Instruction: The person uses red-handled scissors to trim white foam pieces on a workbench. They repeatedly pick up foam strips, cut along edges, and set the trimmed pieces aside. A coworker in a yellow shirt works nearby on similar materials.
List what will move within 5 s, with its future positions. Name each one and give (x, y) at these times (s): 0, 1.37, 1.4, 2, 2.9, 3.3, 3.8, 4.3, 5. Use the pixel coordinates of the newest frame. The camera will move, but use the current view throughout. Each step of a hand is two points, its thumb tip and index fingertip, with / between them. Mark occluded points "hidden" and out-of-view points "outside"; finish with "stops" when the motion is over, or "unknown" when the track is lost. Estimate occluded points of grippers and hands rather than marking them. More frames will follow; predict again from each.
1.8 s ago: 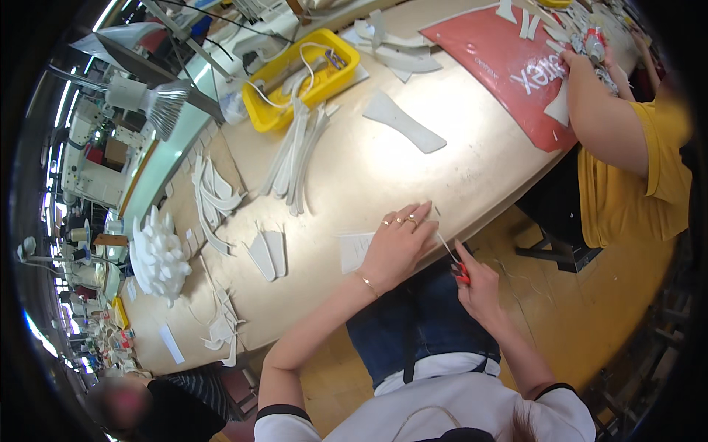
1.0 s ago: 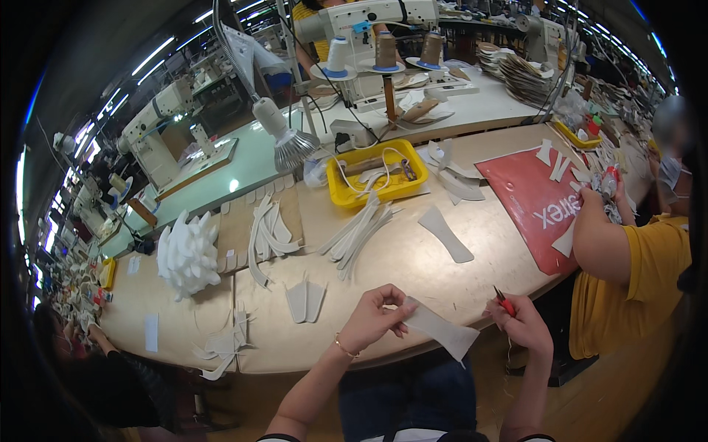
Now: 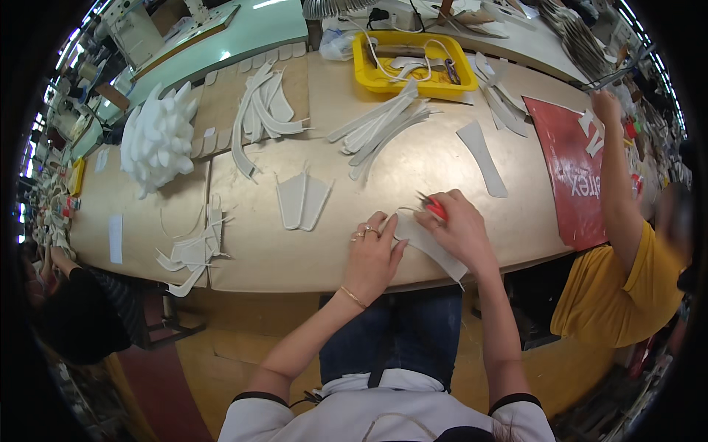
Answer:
red-handled thread snips: (435, 207) (415, 218) (419, 220) (427, 216) (422, 225) (421, 222) (422, 224) (448, 238) (446, 237)
left hand: (404, 242)/(393, 217) (404, 260)/(397, 232) (405, 263)/(396, 235) (406, 250)/(398, 223) (380, 238)/(397, 219) (379, 241)/(393, 217) (377, 240)/(394, 216) (376, 242)/(393, 217) (386, 255)/(399, 225)
right hand: (423, 211)/(434, 205) (402, 216)/(419, 228) (403, 219)/(419, 230) (413, 216)/(425, 230) (415, 226)/(424, 237) (415, 223)/(424, 236) (414, 224)/(423, 235) (438, 238)/(448, 246) (437, 237)/(445, 244)

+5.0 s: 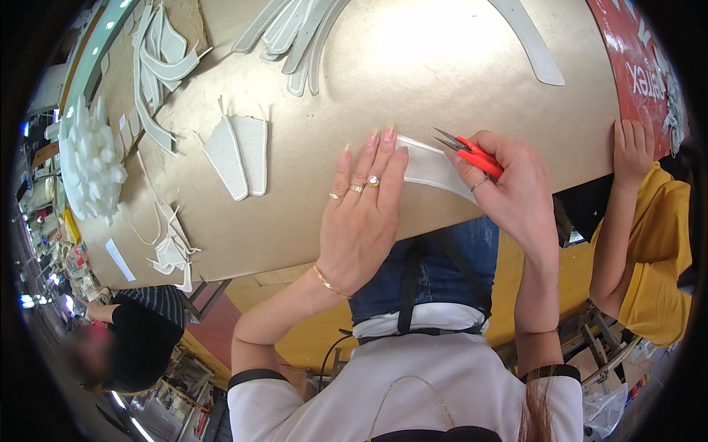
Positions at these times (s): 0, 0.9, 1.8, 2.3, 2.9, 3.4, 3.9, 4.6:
red-handled thread snips: (473, 155) (472, 155) (540, 188) (532, 187) (475, 199) (508, 189) (515, 196) (510, 192)
white flared foam piece with piping: (434, 169) (439, 169) (452, 174) (447, 172) (421, 194) stops
left hand: (388, 192)/(397, 144) (403, 181)/(426, 146) (400, 194)/(433, 152) (417, 199)/(448, 156) (435, 243)/(428, 180) (448, 233)/(434, 178) (450, 235)/(444, 183) (451, 224)/(470, 184)
right hand: (460, 157)/(474, 165) (465, 160)/(480, 172) (523, 189)/(528, 199) (514, 189)/(526, 197) (473, 208)/(482, 205) (494, 196)/(507, 200) (501, 200)/(514, 201) (502, 198)/(515, 204)

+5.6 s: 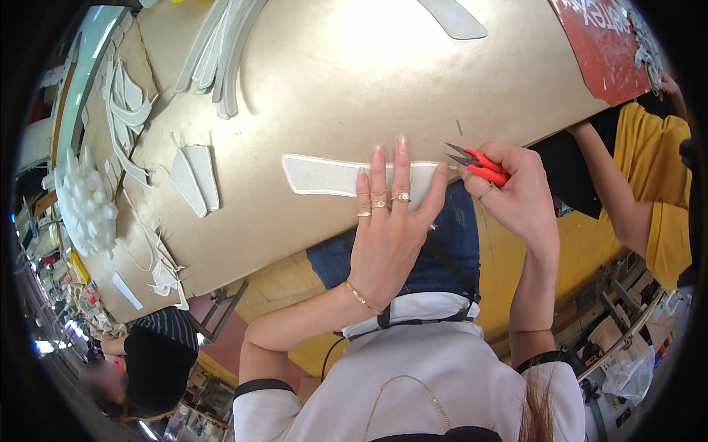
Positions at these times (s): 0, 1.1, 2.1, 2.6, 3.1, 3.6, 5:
red-handled thread snips: (480, 165) (453, 74) (404, 75) (399, 111) (424, 84) (376, 58) (450, 251)
white flared foam piece with piping: (367, 180) (329, 146) (351, 154) (247, 75) (246, 20) stops
plain white flared foam piece: (450, 14) (450, 14) (450, 14) (450, 14) (450, 14) outside (414, 147)
thin white piping cord: (456, 168) (478, 51) (467, 58) (477, 54) (499, 54) (499, 56) (411, 227)
left hand: (416, 212)/(437, 168) (327, 150)/(331, 98) (345, 171)/(335, 122) (212, 121)/(114, 100) (274, 23)/(218, 4) outside (387, 233)/(401, 217)
right hand: (470, 174)/(483, 174) (440, 81)/(449, 58) (395, 89)/(409, 57) (401, 115)/(397, 76) (410, 83)/(416, 50) (400, 61)/(401, 48) (435, 227)/(443, 225)

